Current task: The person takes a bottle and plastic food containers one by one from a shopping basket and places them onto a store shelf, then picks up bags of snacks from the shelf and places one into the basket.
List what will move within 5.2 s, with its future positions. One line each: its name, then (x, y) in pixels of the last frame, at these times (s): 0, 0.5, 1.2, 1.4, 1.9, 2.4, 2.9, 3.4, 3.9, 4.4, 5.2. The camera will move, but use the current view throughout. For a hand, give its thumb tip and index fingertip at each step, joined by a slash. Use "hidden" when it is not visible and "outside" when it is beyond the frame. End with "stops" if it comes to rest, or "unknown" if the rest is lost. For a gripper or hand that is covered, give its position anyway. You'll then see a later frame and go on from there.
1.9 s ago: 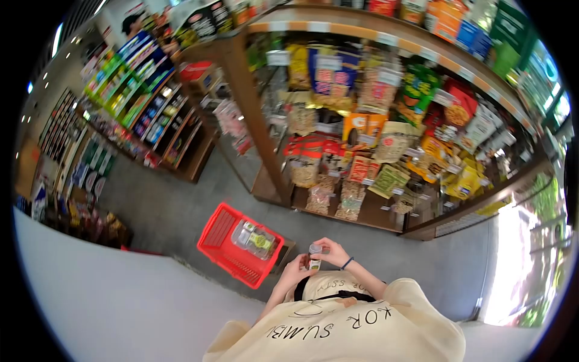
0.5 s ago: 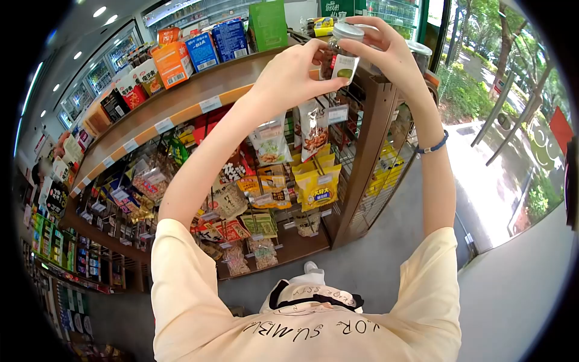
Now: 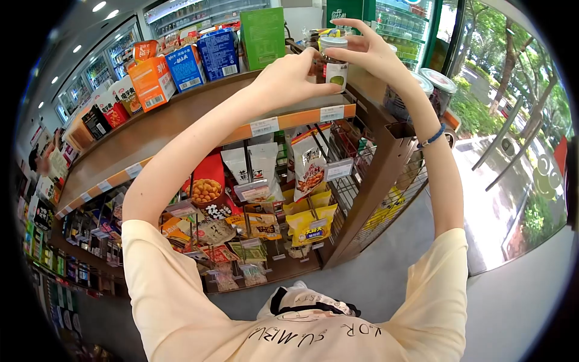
small clear bottle with white cap and green-white label: (334, 65) (341, 76) (341, 82) stops
left hand: (335, 89)/(315, 62) (343, 91)/(323, 79) (346, 216)/(328, 144) (331, 333)/(318, 294) (340, 348)/(328, 336) outside outside outside (163, 339)/(161, 342) (164, 331)/(164, 338) (159, 338)/(156, 341)
right hand: (331, 57)/(336, 26) (334, 68)/(339, 42) (358, 82)/(369, 40) (376, 218)/(377, 208) (344, 316)/(340, 310) (246, 345)/(240, 336) outside (210, 361)/(206, 356) (160, 330)/(159, 328) (159, 333)/(157, 329) (148, 337)/(145, 329)

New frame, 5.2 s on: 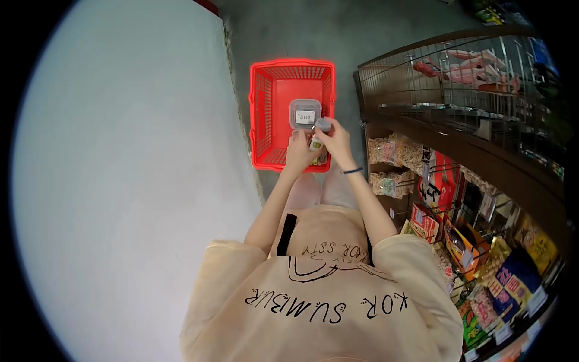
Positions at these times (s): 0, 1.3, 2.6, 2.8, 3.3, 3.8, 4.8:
small clear bottle with white cap and green-white label: (319, 135) (357, 315) outside outside outside outside outside
left hand: (323, 150)/(309, 133) (346, 325)/(358, 318) outside outside outside outside (344, 338)/(350, 336)
right hand: (318, 128)/(331, 114) (353, 338)/(369, 332) outside outside outside outside (358, 344)/(360, 341)

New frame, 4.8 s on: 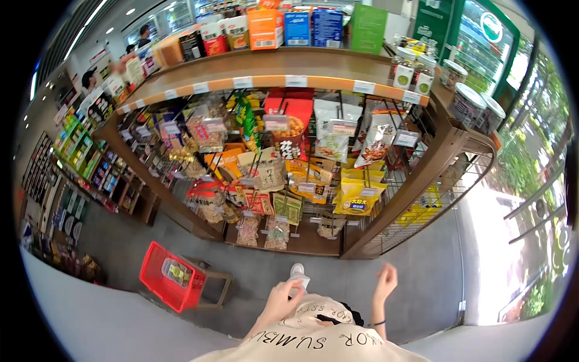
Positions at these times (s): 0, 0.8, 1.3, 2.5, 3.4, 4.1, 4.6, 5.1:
clear plastic food container with white label: (169, 268) (169, 268) (169, 268) (169, 268) (169, 268) (166, 267) (156, 270) (167, 290)
left hand: (301, 292)/(300, 283) (268, 306)/(273, 299) (197, 304)/(200, 302) (155, 313)/(153, 309) (168, 276)/(169, 281) (164, 269)/(164, 273) (154, 274)/(151, 278) (166, 296)/(160, 296)
right hand: (386, 267)/(383, 264) (296, 279)/(294, 280) (203, 281)/(204, 279) (171, 299)/(169, 297) (164, 261)/(170, 257) (162, 261)/(165, 259) (158, 266)/(158, 261) (174, 289)/(169, 280)

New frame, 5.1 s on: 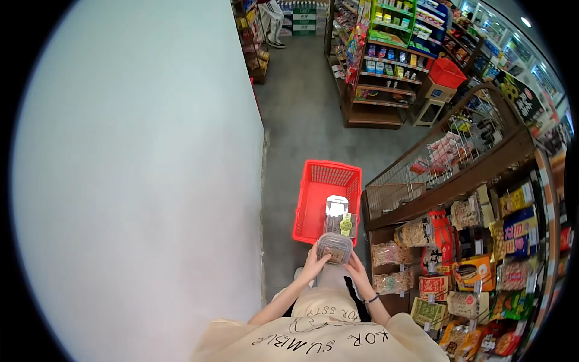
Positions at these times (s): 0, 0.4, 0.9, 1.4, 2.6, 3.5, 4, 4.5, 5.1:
clear plastic food container with white label: (335, 249) (355, 273) (408, 336) outside hidden hidden hidden hidden hidden
left hand: (329, 255)/(321, 239) (349, 281)/(343, 258) (400, 343)/(406, 317) outside unknown
right hand: (345, 266)/(350, 249) (361, 292)/(370, 277) (397, 352)/(412, 345) outside unknown

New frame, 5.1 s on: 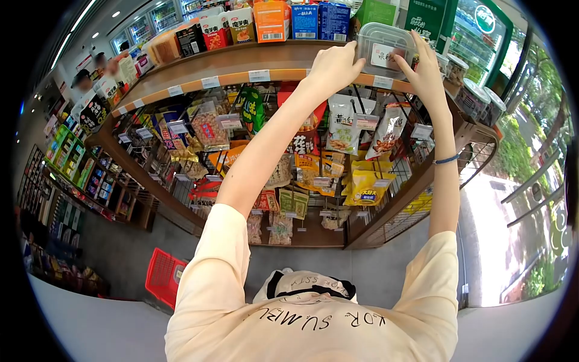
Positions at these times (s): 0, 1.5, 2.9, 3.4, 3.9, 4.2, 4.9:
left hand: (364, 61)/(355, 48) (269, 308)/(265, 299) (186, 314)/(182, 311) (171, 282)/(174, 285) (178, 276)/(176, 285) (181, 276)/(185, 285) (169, 274)/(171, 281)
right hand: (398, 56)/(412, 32) (284, 296)/(284, 289) (171, 280)/(171, 277) (162, 266)/(165, 269) (172, 270)/(178, 270) (173, 269)/(179, 267) (162, 269)/(168, 267)

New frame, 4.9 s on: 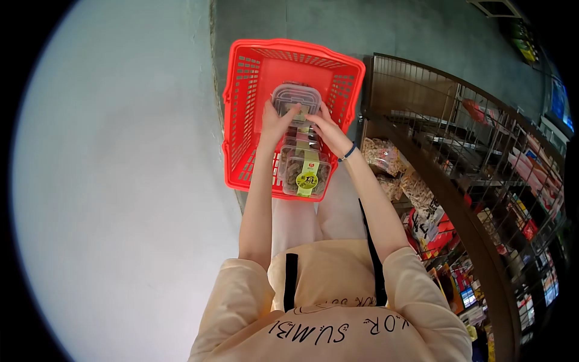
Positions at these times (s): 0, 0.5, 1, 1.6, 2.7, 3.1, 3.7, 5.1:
clear plastic food container with white label: (296, 105) (295, 162) (252, 273) (312, 333) outside outside outside outside
left hand: (298, 106)/(280, 97) (294, 172)/(278, 143) (247, 287)/(222, 259) (300, 334)/(304, 329) outside outside outside outside
right hand: (307, 114)/(314, 98) (300, 204)/(335, 155) (251, 292)/(294, 276) (301, 336)/(337, 336) outside outside outside outside

